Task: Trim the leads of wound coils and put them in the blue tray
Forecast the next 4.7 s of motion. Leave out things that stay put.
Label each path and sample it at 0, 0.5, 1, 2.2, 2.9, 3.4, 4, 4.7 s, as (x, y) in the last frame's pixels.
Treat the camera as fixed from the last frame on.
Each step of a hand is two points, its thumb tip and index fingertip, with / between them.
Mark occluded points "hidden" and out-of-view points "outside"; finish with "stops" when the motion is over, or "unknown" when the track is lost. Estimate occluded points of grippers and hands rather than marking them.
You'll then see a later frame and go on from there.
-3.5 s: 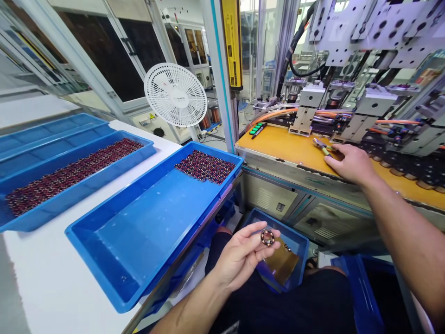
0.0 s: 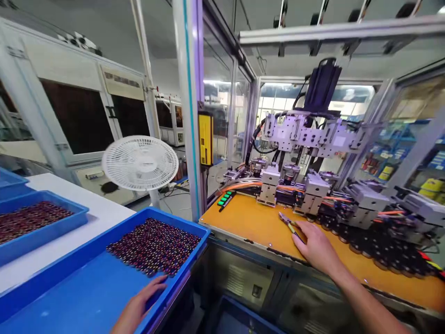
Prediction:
wire cutters: (290, 225) (283, 223) (288, 193) (287, 129) (270, 143) (270, 145) (300, 137) (309, 149)
right hand: (293, 234)/(293, 223) (294, 237)/(290, 217) (294, 206)/(295, 182) (284, 125)/(278, 136) (263, 145)/(263, 145) (262, 147)/(264, 146) (292, 139)/(298, 142) (299, 152)/(305, 152)

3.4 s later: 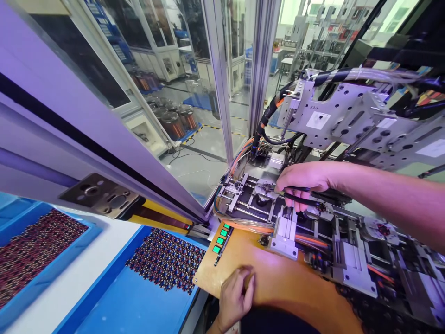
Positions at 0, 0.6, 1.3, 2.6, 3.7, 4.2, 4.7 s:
wire cutters: (292, 195) (371, 221) (377, 226) outside outside outside outside
left hand: (250, 279)/(253, 273) (255, 278)/(256, 275) (257, 279)/(258, 277) (261, 280)/(259, 275) unknown
right hand: (277, 192)/(281, 200) (345, 218)/(356, 222) (346, 223)/(360, 229) (427, 244)/(435, 256) outside outside outside

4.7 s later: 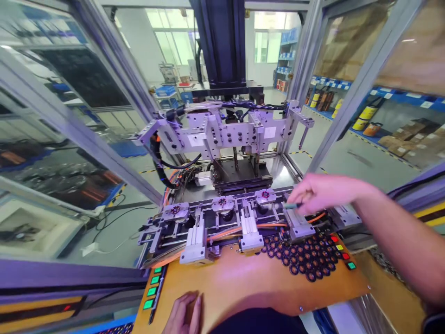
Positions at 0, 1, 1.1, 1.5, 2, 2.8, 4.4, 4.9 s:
wire cutters: (293, 206) (248, 281) stops
wound copper coil: (175, 211) (175, 211) (175, 211) (177, 213) (177, 211) (162, 317) (197, 293) (197, 293)
wound copper coil: (222, 201) (222, 201) (222, 201) (220, 204) (220, 202) (220, 304) (210, 282) (210, 282)
left hand: (200, 301)/(197, 297) (189, 305)/(197, 311) (174, 289)/(179, 297) (180, 215)/(177, 210) (181, 213)/(179, 207) (166, 331)/outside (197, 279)/(197, 264) (264, 204)/(263, 196)
right hand: (305, 217)/(294, 213) (259, 286)/(253, 285) (258, 278)/(250, 275) (224, 209)/(223, 205) (221, 210)/(223, 206) (221, 317)/(214, 317) (282, 237)/(275, 229) (302, 194)/(304, 190)

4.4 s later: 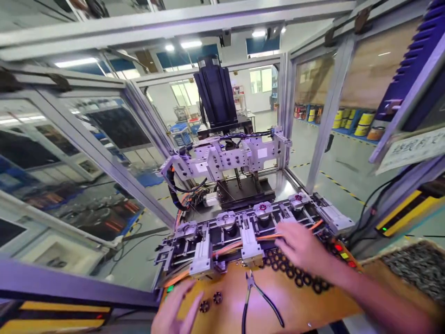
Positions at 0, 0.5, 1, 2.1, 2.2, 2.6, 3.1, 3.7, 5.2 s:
wound copper coil: (263, 207) (262, 207) (263, 207) (202, 316) (206, 304) (210, 316) (201, 323) stops
wound copper coil: (298, 198) (299, 198) (297, 196) hidden hidden hidden outside outside (211, 314)
black unwound stator core: hidden hidden hidden hidden hidden (301, 277) (265, 302) (209, 333) (186, 225)
left hand: (203, 285)/(202, 270) (261, 215)/(260, 208) (264, 214)/(265, 208) (217, 326)/(210, 304) (225, 320)/(218, 295) (222, 318)/(215, 296) outside/(236, 314) outside/(216, 316) (216, 314)/(202, 293)
right hand: (276, 243)/(270, 236) (297, 203)/(298, 200) (296, 201)/(301, 200) outside/(252, 333) (278, 329)/(273, 326) (300, 287)/(299, 285) (273, 307)/(270, 308) outside (184, 231)/(186, 227)

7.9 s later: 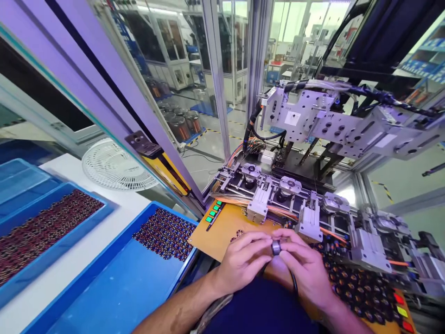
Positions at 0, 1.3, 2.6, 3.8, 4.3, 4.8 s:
black unwound stator core: (275, 248) (292, 182) stops
black unwound stator core: hidden hidden (310, 274) (354, 195) (346, 196) (345, 199)
left hand: (266, 256)/(273, 241) (240, 235)/(233, 220) (293, 275)/(296, 263) (235, 231)/(232, 224) (230, 230)/(228, 225) (231, 230)/(229, 224)
right hand: (283, 249)/(276, 249) (303, 191)/(288, 187) (305, 279)/(300, 276) (350, 199)/(342, 200) (341, 201)/(333, 202) (353, 216)/(333, 203)

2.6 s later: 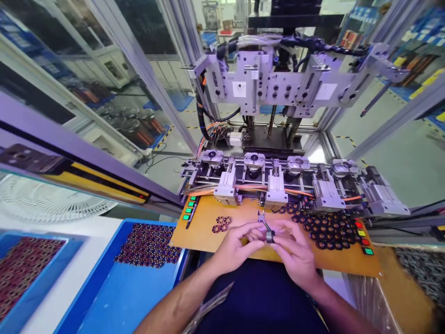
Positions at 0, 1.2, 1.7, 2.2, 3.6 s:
black unwound stator core: (269, 237) (302, 152) (299, 156) (299, 159) (303, 164)
left hand: (263, 241)/(265, 230) (210, 221)/(207, 215) (207, 221)/(206, 217) (208, 221)/(207, 216) (284, 256)/(288, 241)
right hand: (276, 240)/(271, 240) (305, 158)/(300, 161) (301, 162)/(295, 165) (313, 172)/(295, 166) (292, 258)/(287, 256)

